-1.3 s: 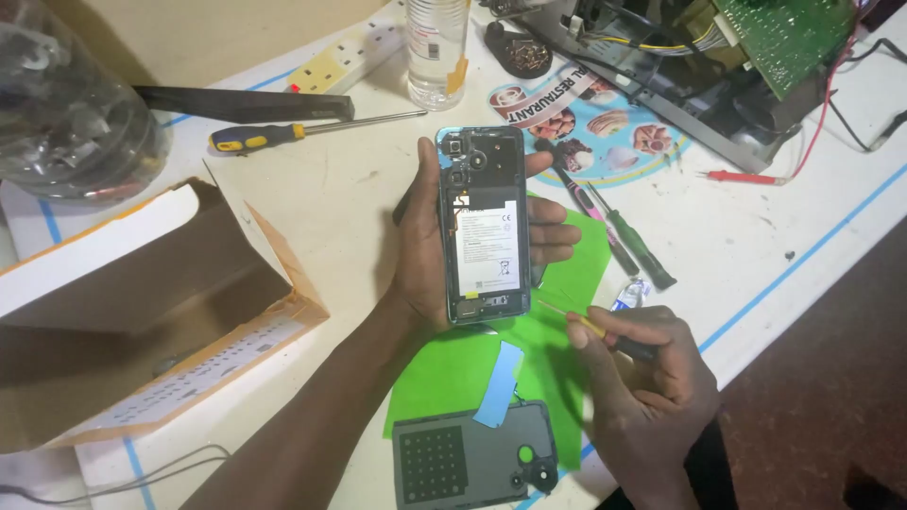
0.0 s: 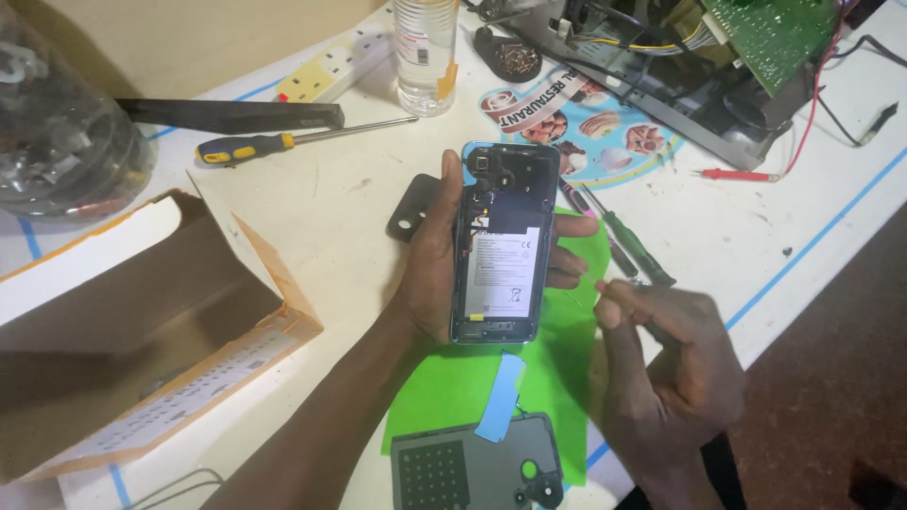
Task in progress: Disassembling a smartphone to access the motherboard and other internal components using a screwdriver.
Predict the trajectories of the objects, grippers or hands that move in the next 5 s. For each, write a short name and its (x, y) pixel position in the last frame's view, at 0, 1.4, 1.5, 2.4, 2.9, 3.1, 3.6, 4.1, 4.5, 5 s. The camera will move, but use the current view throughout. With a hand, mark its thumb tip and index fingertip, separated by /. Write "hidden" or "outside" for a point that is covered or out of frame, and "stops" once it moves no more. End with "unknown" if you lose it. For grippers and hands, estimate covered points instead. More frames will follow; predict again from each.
opened smartphone with exposed battery: (503, 244) (516, 255) (516, 255) (517, 254) (516, 254) (518, 253) (495, 240) (473, 226) (453, 216) (448, 210)
small screwdriver with black, red and yellow handle: (631, 300) (598, 215) (595, 214) (609, 214) (609, 208) (610, 212) (691, 256) (614, 417) (577, 435) (561, 473)
gray phone back cover: (476, 465) (476, 465) (476, 465) (476, 465) (476, 465) (476, 465) (476, 465) (476, 465) (476, 465) (399, 479)
green sheet mat: (510, 357) (510, 357) (510, 357) (510, 357) (510, 357) (510, 357) (510, 357) (510, 357) (510, 357) (461, 358)
left hand: (445, 161)/(568, 162) (471, 175)/(579, 215) (470, 174)/(583, 224) (472, 176)/(586, 224) (472, 177)/(587, 214) (472, 176)/(590, 213) (451, 159)/(559, 223) (414, 151)/(532, 190) (391, 137)/(506, 165) (382, 133)/(499, 161)
right hand: (614, 301)/(620, 291) (595, 217)/(591, 214) (600, 215)/(583, 211) (578, 230)/(605, 182) (606, 234)/(589, 184) (594, 217)/(596, 193) (670, 254)/(692, 244) (581, 434)/(559, 400) (553, 440)/(532, 408) (528, 482)/(505, 446)

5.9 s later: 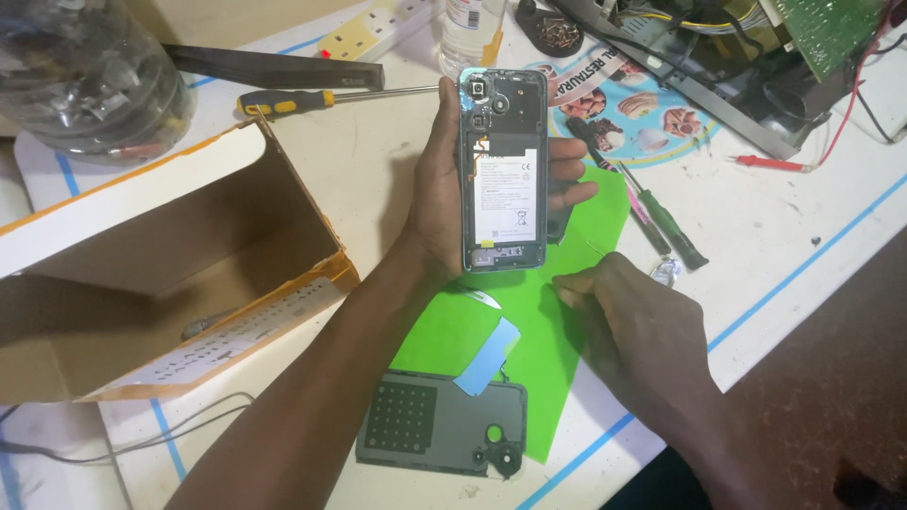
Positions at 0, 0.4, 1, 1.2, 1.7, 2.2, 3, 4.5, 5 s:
opened smartphone with exposed battery: (505, 170) (519, 182) (525, 189) (528, 191) (528, 190) (537, 198) (539, 196) (538, 195) (526, 187)
small screwdriver with black, red and yellow handle: (591, 297) (615, 290) (657, 276) (651, 270) (619, 206) (647, 133) (650, 111) (669, 116) (631, 288)
left hand: (444, 88)/(557, 91) (462, 100)/(581, 136) (474, 104)/(596, 128) (479, 106)/(601, 143) (480, 104)/(605, 134) (495, 106)/(611, 133) (504, 103)/(598, 146) (501, 104)/(599, 145) (472, 103)/(587, 121)
right hand: (572, 295)/(570, 297) (563, 294)/(553, 284) (622, 306)/(623, 242) (635, 279)/(631, 250) (622, 209)/(618, 190) (650, 140)/(648, 120) (674, 110)/(620, 108) (649, 115)/(645, 104) (608, 304)/(591, 276)

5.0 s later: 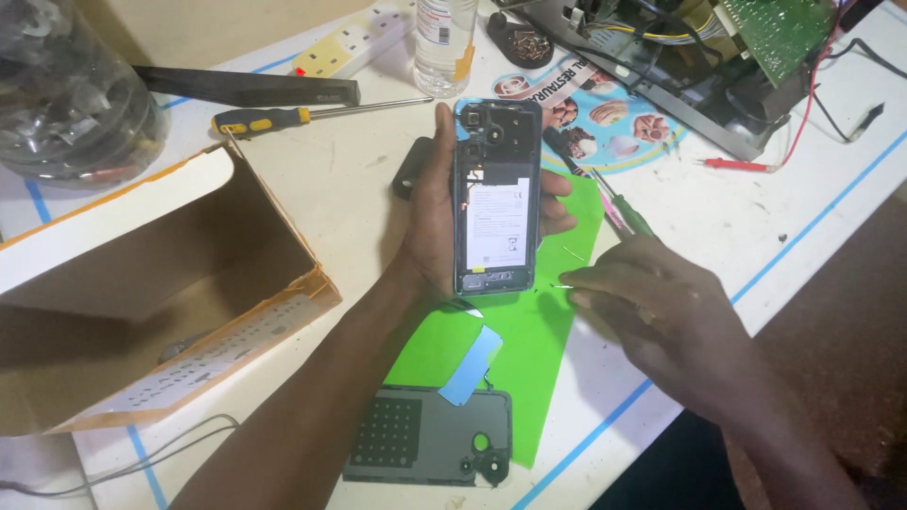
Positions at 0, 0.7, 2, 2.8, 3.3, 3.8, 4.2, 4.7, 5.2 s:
opened smartphone with exposed battery: (497, 197) (494, 193) (508, 206) (514, 207) stops
small screwdriver with black, red and yellow handle: (602, 292) (580, 286) (621, 164) (609, 162) (620, 152) (625, 146) (623, 146) (615, 156) (612, 156)
left hand: (440, 117)/(552, 131) (436, 112)/(549, 142) (463, 116)/(574, 149) (479, 119)/(574, 157) (485, 120)/(580, 153) (485, 118)/(578, 159) (471, 120)/(579, 156) (479, 118)/(576, 155) (484, 121)/(579, 160)
right hand: (581, 309)/(564, 282) (564, 300)/(550, 271) (627, 169)/(629, 155) (602, 163)/(602, 161) (618, 153)/(623, 152) (621, 146)/(623, 129) (612, 150)/(618, 140) (619, 146)/(619, 140) (629, 159)/(602, 141)

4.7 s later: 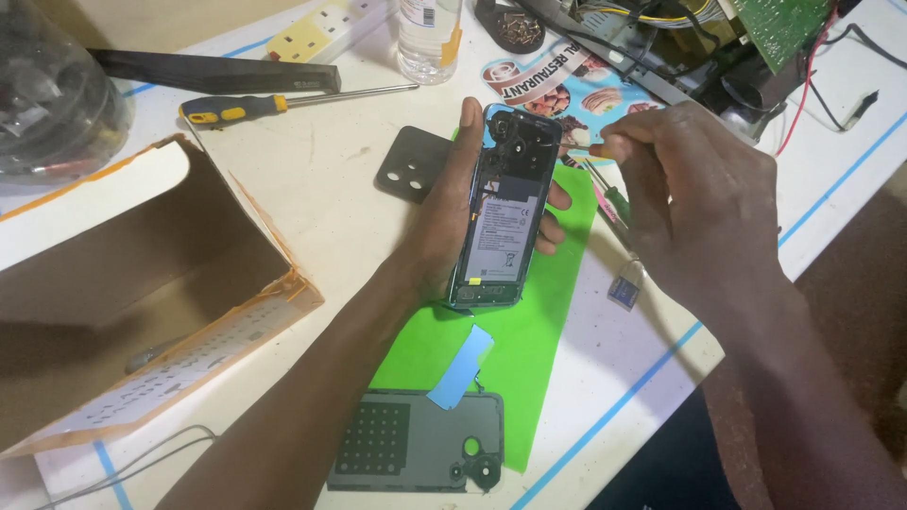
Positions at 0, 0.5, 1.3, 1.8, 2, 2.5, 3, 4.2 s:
opened smartphone with exposed battery: (503, 207) (506, 209) (507, 214) (511, 216) (513, 215) (512, 215) (513, 219) (506, 227)
small screwdriver with black, red and yellow handle: (612, 150) (609, 151) (690, 135) (681, 129) (690, 142) (637, 153) (637, 109) (605, 204)
left hand: (466, 108)/(570, 148) (471, 111)/(572, 154) (469, 116)/(578, 149) (478, 117)/(585, 162) (476, 116)/(584, 153) (481, 119)/(580, 179) (487, 119)/(573, 213) (500, 119)/(579, 172)
right hand: (616, 139)/(616, 133) (627, 154)/(599, 133) (587, 169)/(632, 178) (577, 152)/(634, 158) (586, 152)/(650, 168) (582, 132)/(595, 135) (583, 140)/(604, 124) (531, 139)/(554, 187)

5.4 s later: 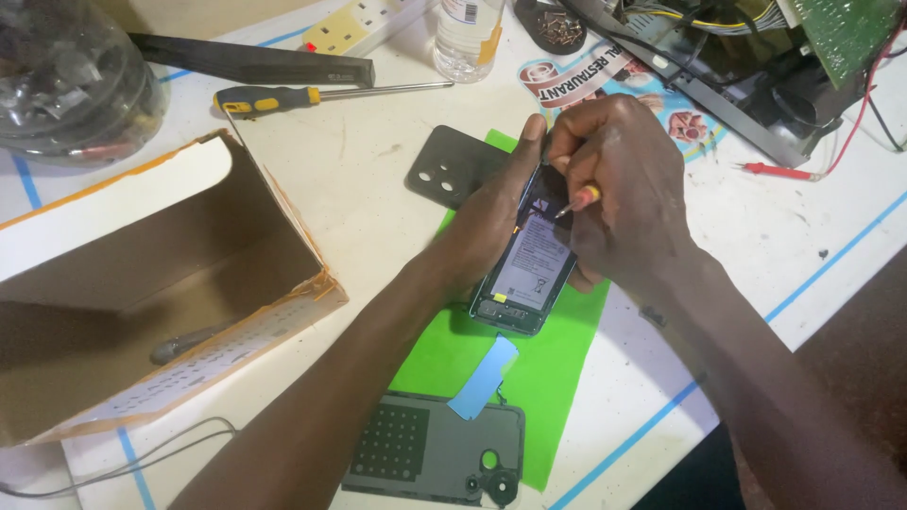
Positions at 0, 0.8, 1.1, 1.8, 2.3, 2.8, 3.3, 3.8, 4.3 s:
small screwdriver with black, red and yellow handle: (587, 195) (669, 174) (606, 214) (574, 198) (637, 163) (600, 211) (569, 220) (668, 148) (689, 229)
left hand: (540, 118)/(603, 184) (537, 117)/(602, 228) (535, 123)/(605, 206) (532, 123)/(595, 232) (540, 122)/(594, 235) (535, 125)/(594, 221) (533, 129)/(591, 219) (533, 129)/(603, 228) (537, 127)/(595, 194)
right hand: (581, 158)/(579, 186) (570, 152)/(636, 183) (556, 155)/(573, 181) (556, 195)/(576, 200) (570, 154)/(610, 158) (587, 178)/(600, 196) (559, 150)/(559, 175) (582, 135)/(649, 171) (604, 193)/(666, 252)

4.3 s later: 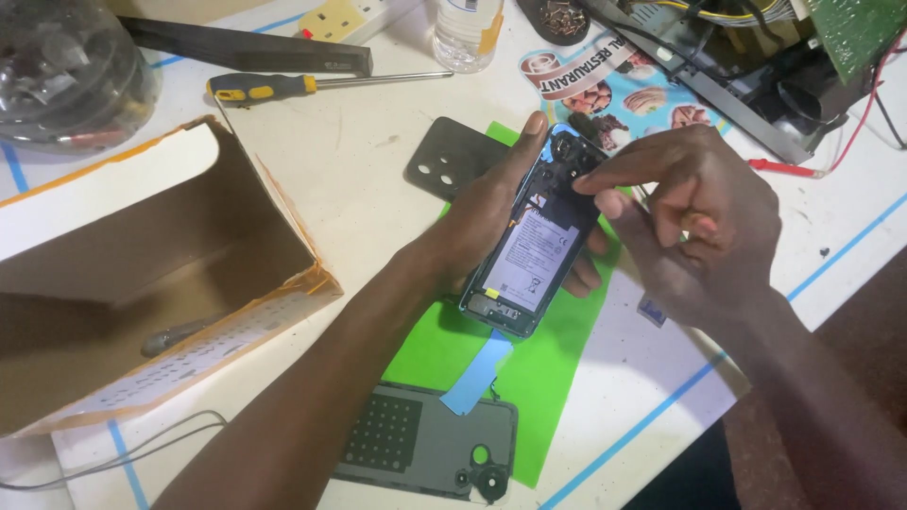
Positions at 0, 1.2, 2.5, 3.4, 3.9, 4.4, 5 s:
small screwdriver with black, red and yellow handle: (699, 225) (627, 167) (622, 146) (621, 140) (630, 137) (627, 134) (661, 145)
left hand: (542, 118)/(600, 188) (537, 111)/(622, 201) (537, 115)/(604, 209) (541, 116)/(611, 220) (539, 117)/(605, 225) (538, 121)/(602, 240) (543, 115)/(618, 224)
right hand: (611, 187)/(674, 248) (630, 176)/(635, 149) (610, 165)/(592, 134) (641, 149)/(602, 124) (605, 144)/(620, 116) (589, 148)/(615, 120) (645, 151)/(658, 129)

